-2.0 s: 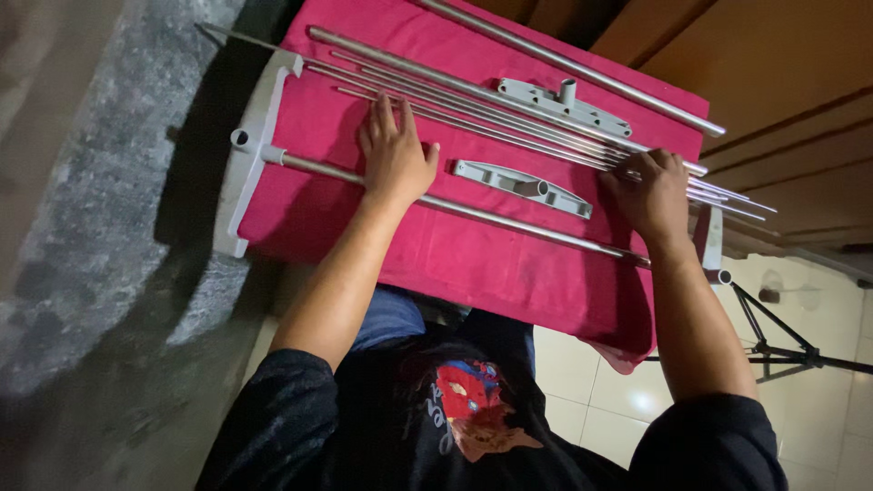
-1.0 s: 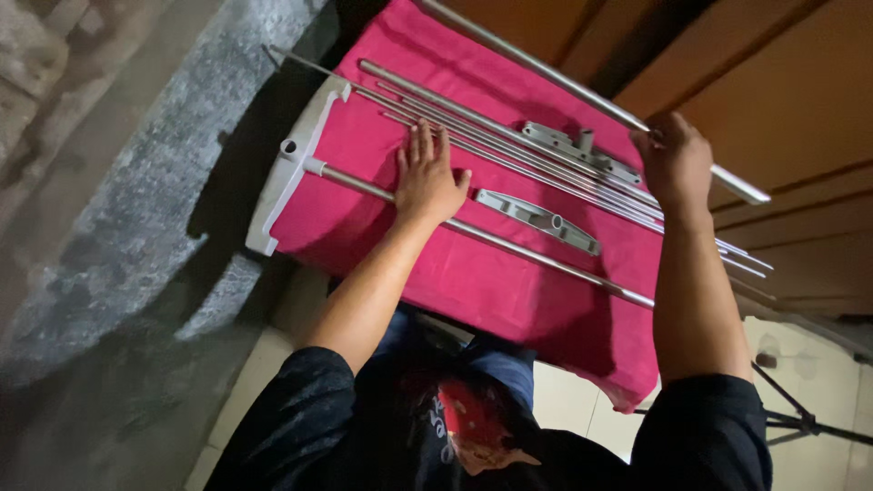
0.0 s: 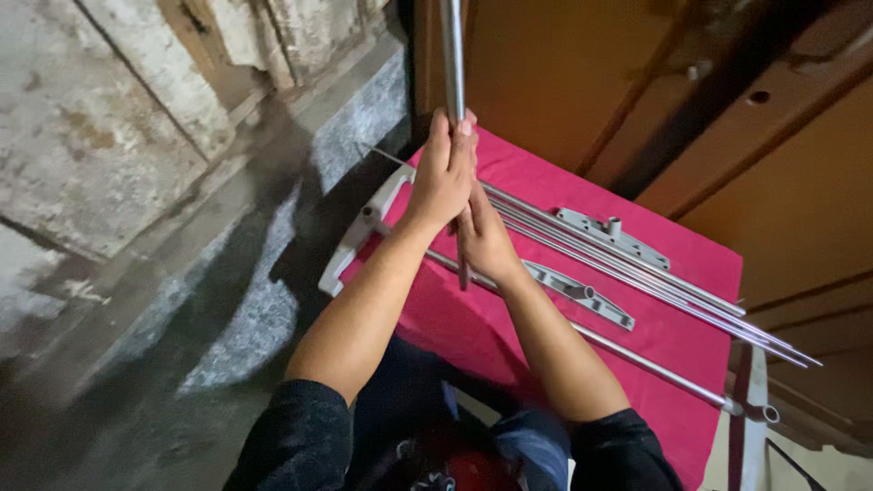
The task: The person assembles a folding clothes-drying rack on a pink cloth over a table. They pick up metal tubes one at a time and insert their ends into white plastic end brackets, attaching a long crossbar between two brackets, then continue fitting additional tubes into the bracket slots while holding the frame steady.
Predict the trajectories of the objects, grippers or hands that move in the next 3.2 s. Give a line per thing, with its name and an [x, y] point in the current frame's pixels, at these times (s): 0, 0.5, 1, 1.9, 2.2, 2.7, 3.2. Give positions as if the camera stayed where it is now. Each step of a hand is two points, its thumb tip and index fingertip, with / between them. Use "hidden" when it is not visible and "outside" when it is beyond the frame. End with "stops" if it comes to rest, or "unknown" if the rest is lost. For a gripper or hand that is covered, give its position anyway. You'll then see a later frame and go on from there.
thick metal tube: [454, 82] [434, 98] [407, 108] [366, 103] [378, 109] [365, 118] [336, 113]
left hand: [465, 122]/[473, 125] [358, 202]/[352, 195] [379, 234]/[379, 210] [379, 225]/[376, 207] [378, 229]/[378, 212] [383, 228]/[382, 226] [380, 231]/[371, 227]
right hand: [459, 196]/[455, 174] [415, 131]/[410, 143] [391, 114]/[387, 141] [350, 132]/[357, 157] [354, 134]/[367, 161] [349, 149]/[355, 162] [485, 182]/[486, 177]

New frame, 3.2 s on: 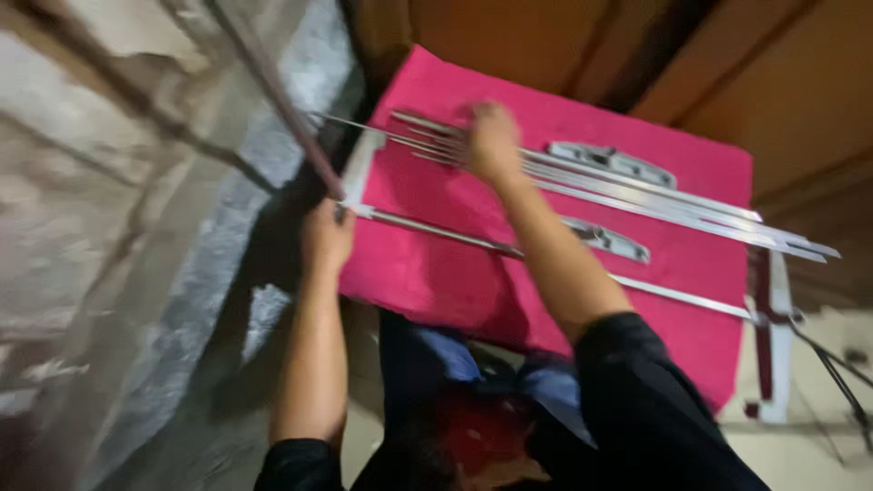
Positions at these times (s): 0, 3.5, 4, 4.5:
thick metal tube: [573, 166] hidden hidden outside
left hand: [354, 208]/[343, 205] [775, 352]/[789, 338] [772, 354]/[790, 339] [773, 355]/[807, 330]

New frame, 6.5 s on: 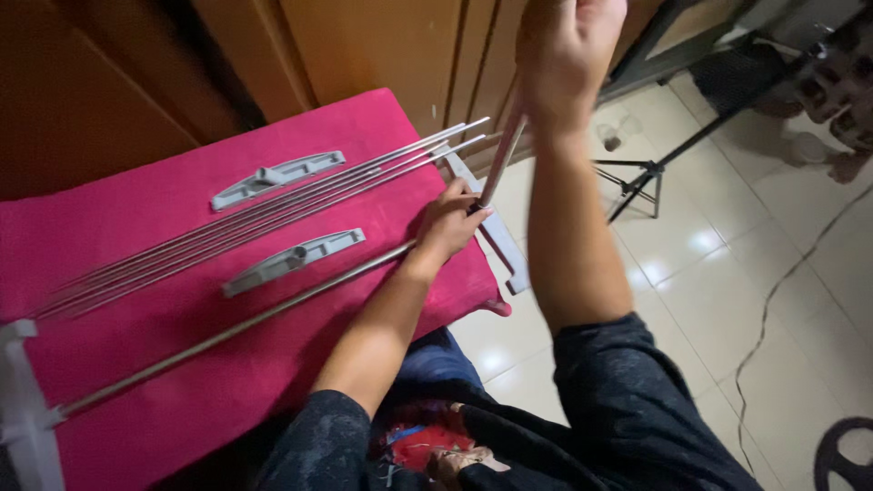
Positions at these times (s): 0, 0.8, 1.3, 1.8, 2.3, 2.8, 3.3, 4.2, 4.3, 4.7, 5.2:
thick metal tube: [521, 102] [528, 99] [535, 139] [539, 118] [531, 122] [529, 142] [510, 134] stops
bundle of thin metal rods: [273, 218] [273, 218] [273, 218] [273, 218] [273, 218] [273, 218] [273, 218] [273, 218] [273, 218] [273, 218] [265, 199]
left hand: [491, 210]/[484, 200] [495, 210]/[485, 200] [501, 219]/[495, 205] [494, 218]/[482, 206] [496, 223]/[489, 209] [501, 212]/[493, 202] [363, 269]/[362, 248] [232, 320]/[217, 302] [232, 318]/[218, 301] [227, 311]/[218, 292] [221, 301]/[207, 289]
right hand: outside/[555, 13] outside/[575, 33] [603, 2]/[588, 48] [561, 31]/[569, 89] [539, 65]/[548, 98] [551, 58]/[538, 83] [492, 120]/[496, 107] [290, 181]/[272, 135] [306, 183]/[295, 131] [320, 200]/[328, 156] [314, 187]/[311, 169]

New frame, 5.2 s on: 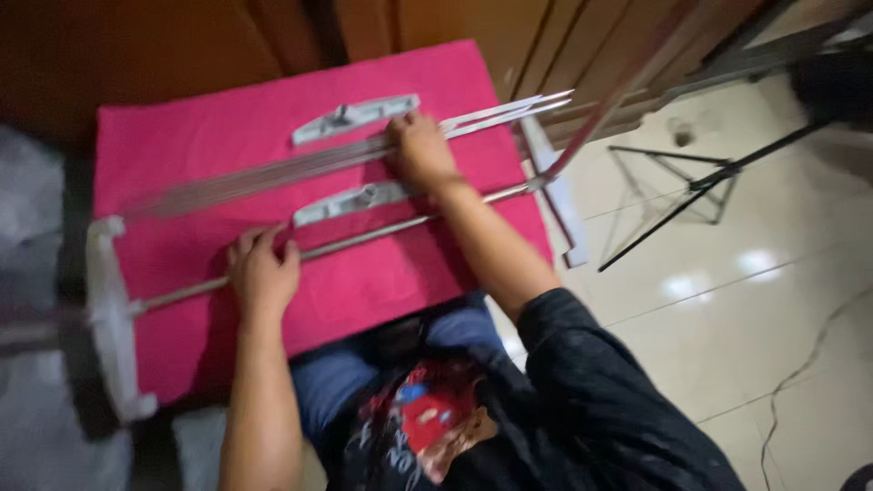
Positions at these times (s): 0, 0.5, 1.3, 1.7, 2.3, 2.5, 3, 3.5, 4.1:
bundle of thin metal rods: [348, 155] [350, 171] [371, 137] [372, 124] [310, 27] [326, 8] [402, 67] [378, 64] [427, 106]
left hand: [290, 246]/[278, 231] [296, 227]/[285, 228] [295, 232]/[284, 232] [291, 231]/[279, 233] [290, 230]/[277, 232] [294, 229]/[277, 233] stops
right hand: [392, 153]/[393, 135] [394, 165]/[388, 149] [405, 130]/[390, 120] [403, 114]/[390, 99] [378, 57]/[391, 53] [375, 38]/[385, 13] outside [374, 52]/[371, 40] [375, 16]/[401, 34]

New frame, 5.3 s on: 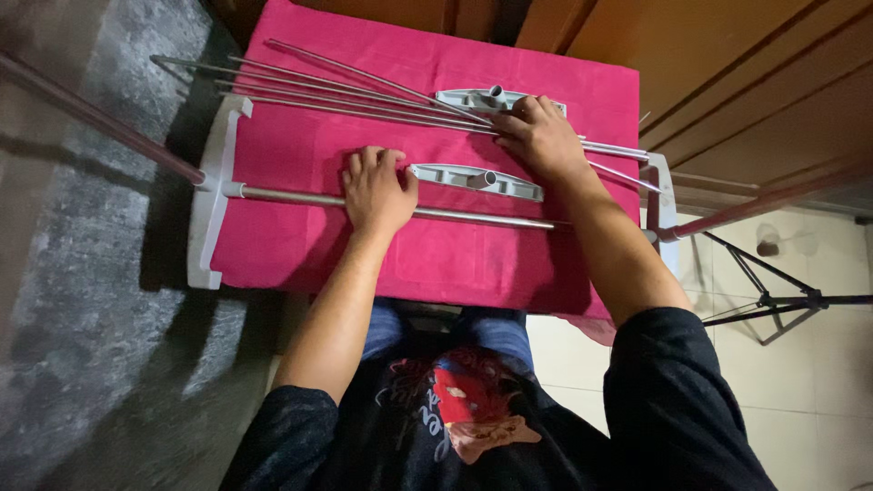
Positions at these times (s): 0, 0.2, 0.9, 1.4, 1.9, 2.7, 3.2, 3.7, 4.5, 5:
white plastic bracket with holes: [496, 101] [496, 101] [503, 57] [481, 108] [467, 103] [383, 142] [409, 139] stops
white plastic bracket with holes: [476, 180] [476, 180] [476, 180] [476, 180] [476, 180] [455, 171] [477, 175] [396, 201] [385, 240] [385, 247]
left hand: [409, 172]/[398, 158] [409, 172]/[398, 159] [408, 172]/[396, 159] [432, 156]/[430, 134] [440, 160]/[451, 141] [381, 165]/[371, 156] [407, 147]/[425, 114] [353, 130]/[371, 143] [367, 160]/[380, 173] [374, 167]/[385, 183]
right hand: [499, 144]/[494, 119] [492, 146]/[485, 125] [515, 68]/[523, 59] [509, 103]/[502, 97] [498, 105]/[484, 101] [487, 178]/[481, 168] [499, 177]/[489, 164] [496, 118]/[494, 108] [476, 116]/[482, 107] [464, 118]/[467, 106]

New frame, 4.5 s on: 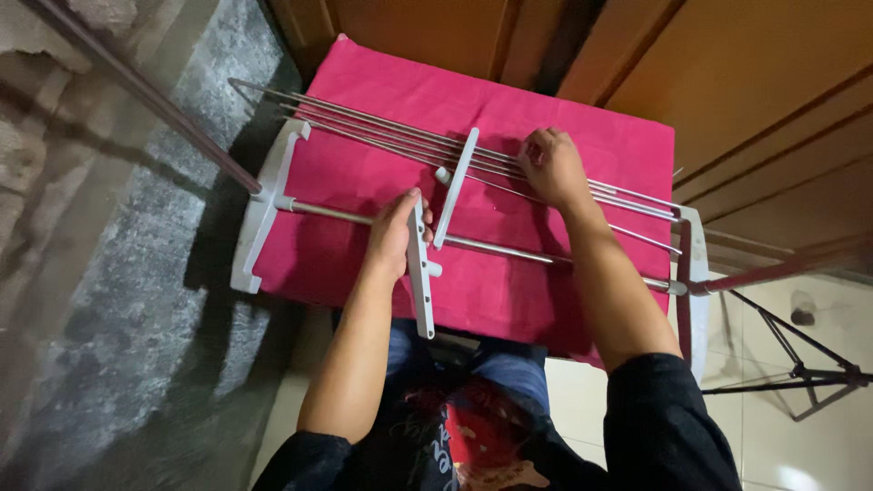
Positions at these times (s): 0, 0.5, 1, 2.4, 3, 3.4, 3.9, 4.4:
single thin metal rod: [484, 150] [479, 150] [509, 142] [531, 125] [547, 124] [511, 118] [490, 140] [497, 145]
right hand: [520, 160]/[526, 152] [508, 161]/[513, 150] [531, 142]/[532, 136] [520, 125]/[528, 104] [569, 118]/[571, 102] [536, 124]/[529, 115] [529, 140]/[519, 134] [523, 152]/[523, 142]

